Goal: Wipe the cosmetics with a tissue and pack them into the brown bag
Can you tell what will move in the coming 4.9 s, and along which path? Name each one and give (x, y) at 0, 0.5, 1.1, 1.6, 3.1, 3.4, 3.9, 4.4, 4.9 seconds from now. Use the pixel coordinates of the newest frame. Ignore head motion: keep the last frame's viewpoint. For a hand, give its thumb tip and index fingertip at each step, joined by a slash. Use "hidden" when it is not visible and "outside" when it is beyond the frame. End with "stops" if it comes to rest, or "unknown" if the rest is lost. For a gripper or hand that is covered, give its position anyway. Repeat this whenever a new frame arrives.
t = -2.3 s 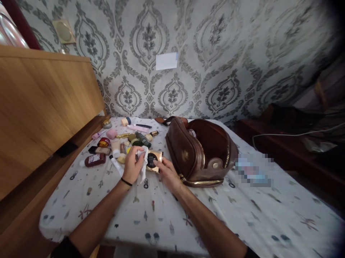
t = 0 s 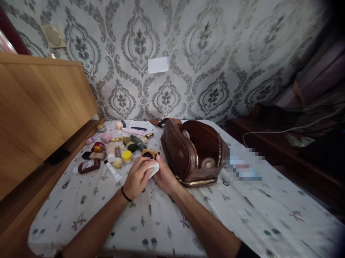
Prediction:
gold square compact case: (149, 156) (147, 161) (156, 157) (144, 160) (153, 154) (152, 153) (154, 153) (190, 122) (195, 132)
white tissue: (154, 169) (139, 157) (149, 164) (133, 153) (148, 164) (142, 159) (146, 167) (153, 165) (154, 168)
left hand: (151, 168)/(157, 163) (138, 156)/(141, 151) (151, 168)/(153, 154) (136, 153)/(140, 150) (150, 168)/(152, 171) (143, 161)/(145, 165) (145, 160)/(147, 164) (147, 164)/(147, 165) (149, 167)/(149, 168)
right hand: (157, 154)/(150, 152) (153, 157)/(150, 150) (157, 154)/(155, 157) (153, 157)/(148, 157) (157, 153)/(151, 154) (159, 152)/(153, 153) (161, 153)/(157, 151) (202, 124)/(199, 115) (202, 130)/(196, 123)

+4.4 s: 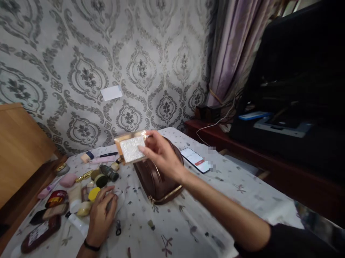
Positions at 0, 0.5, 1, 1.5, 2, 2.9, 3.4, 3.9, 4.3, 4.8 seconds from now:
gold square compact case: (132, 148) (154, 146) (154, 150) (154, 151) hidden hidden hidden hidden hidden hidden
left hand: (116, 196)/(117, 197) (119, 199)/(120, 199) (120, 201)/(122, 200) (128, 195)/(130, 186) (154, 158)/(154, 158) unknown
right hand: (140, 147)/(139, 139) (158, 144)/(153, 138) (155, 147)/(153, 144) (157, 150)/(153, 145) (157, 147)/(155, 143) (157, 148)/(154, 146) (160, 154)/(156, 149) (166, 158)/(157, 154) (159, 154)/(155, 152) (161, 153)/(154, 150)

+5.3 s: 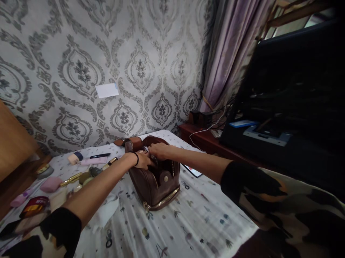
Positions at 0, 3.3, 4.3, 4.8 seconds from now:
left hand: (149, 171)/(158, 168) (78, 213)/(84, 217) (18, 218)/(15, 220) (15, 220)/(18, 226)
right hand: (154, 156)/(151, 152) (98, 224)/(96, 233) (97, 228)/(96, 239) (99, 231)/(92, 236)

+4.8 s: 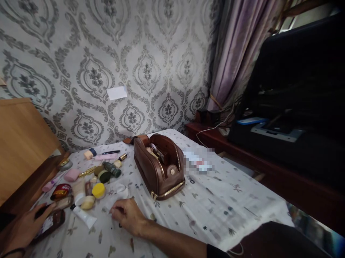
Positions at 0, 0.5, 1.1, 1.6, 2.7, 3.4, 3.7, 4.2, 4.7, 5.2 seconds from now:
frosted jar with gold lid: (65, 164) (65, 164) (65, 164) (65, 164) (69, 161) (75, 158) (81, 157) (96, 172) (121, 192) (118, 195)
left hand: (47, 201)/(49, 207) (56, 202)/(50, 209) (54, 202)/(51, 208) (59, 174)/(58, 176) (71, 162)/(67, 159) (79, 160)/(77, 157) (83, 160)/(80, 156) (92, 170)/(94, 167) (120, 200)/(120, 179) (117, 198)/(114, 195)
right hand: (114, 213)/(108, 216) (114, 211)/(111, 218) (109, 209)/(113, 219) (110, 208)/(113, 218) (113, 208)/(114, 218) (111, 208)/(116, 218) (110, 206)/(115, 217) (114, 194)/(113, 194) (130, 178)/(119, 193) (124, 183)/(122, 191)

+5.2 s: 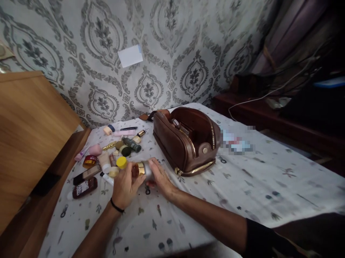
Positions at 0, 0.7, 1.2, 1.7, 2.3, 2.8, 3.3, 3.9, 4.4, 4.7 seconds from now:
left hand: (142, 173)/(138, 170) (141, 175)/(138, 166) (139, 176)/(136, 161) (137, 170)/(136, 173) (138, 175)/(137, 162) (135, 170)/(134, 173) (135, 170)/(134, 172) (139, 176)/(137, 161) (135, 172)/(136, 165) (140, 179)/(136, 157)
right hand: (148, 160)/(146, 167) (149, 158)/(145, 167) (147, 159)/(144, 167) (145, 160)/(143, 167) (147, 159)/(145, 165) (144, 162)/(144, 165) (144, 161)/(144, 166) (147, 159)/(145, 165) (143, 166)/(144, 162) (148, 158)/(147, 163)

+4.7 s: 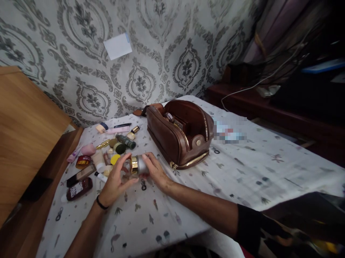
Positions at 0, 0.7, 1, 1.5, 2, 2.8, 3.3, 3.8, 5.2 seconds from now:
frosted jar with gold lid: (138, 166) (136, 166) (137, 166) (137, 166) (140, 164) (138, 165) (139, 168) (136, 175) (147, 162)
left hand: (135, 175)/(130, 154) (133, 172)/(129, 155) (135, 175)/(131, 155) (136, 175)/(133, 157) (135, 174)/(129, 153) (136, 174)/(128, 152) (137, 175)/(133, 158) (144, 184)/(134, 159) (135, 169)/(137, 168)
right hand: (142, 154)/(141, 159) (140, 156)/(140, 160) (141, 155)/(140, 160) (141, 155)/(141, 160) (143, 153)/(142, 158) (141, 154)/(141, 160) (141, 155)/(140, 162) (141, 155)/(132, 174) (149, 149)/(148, 157)

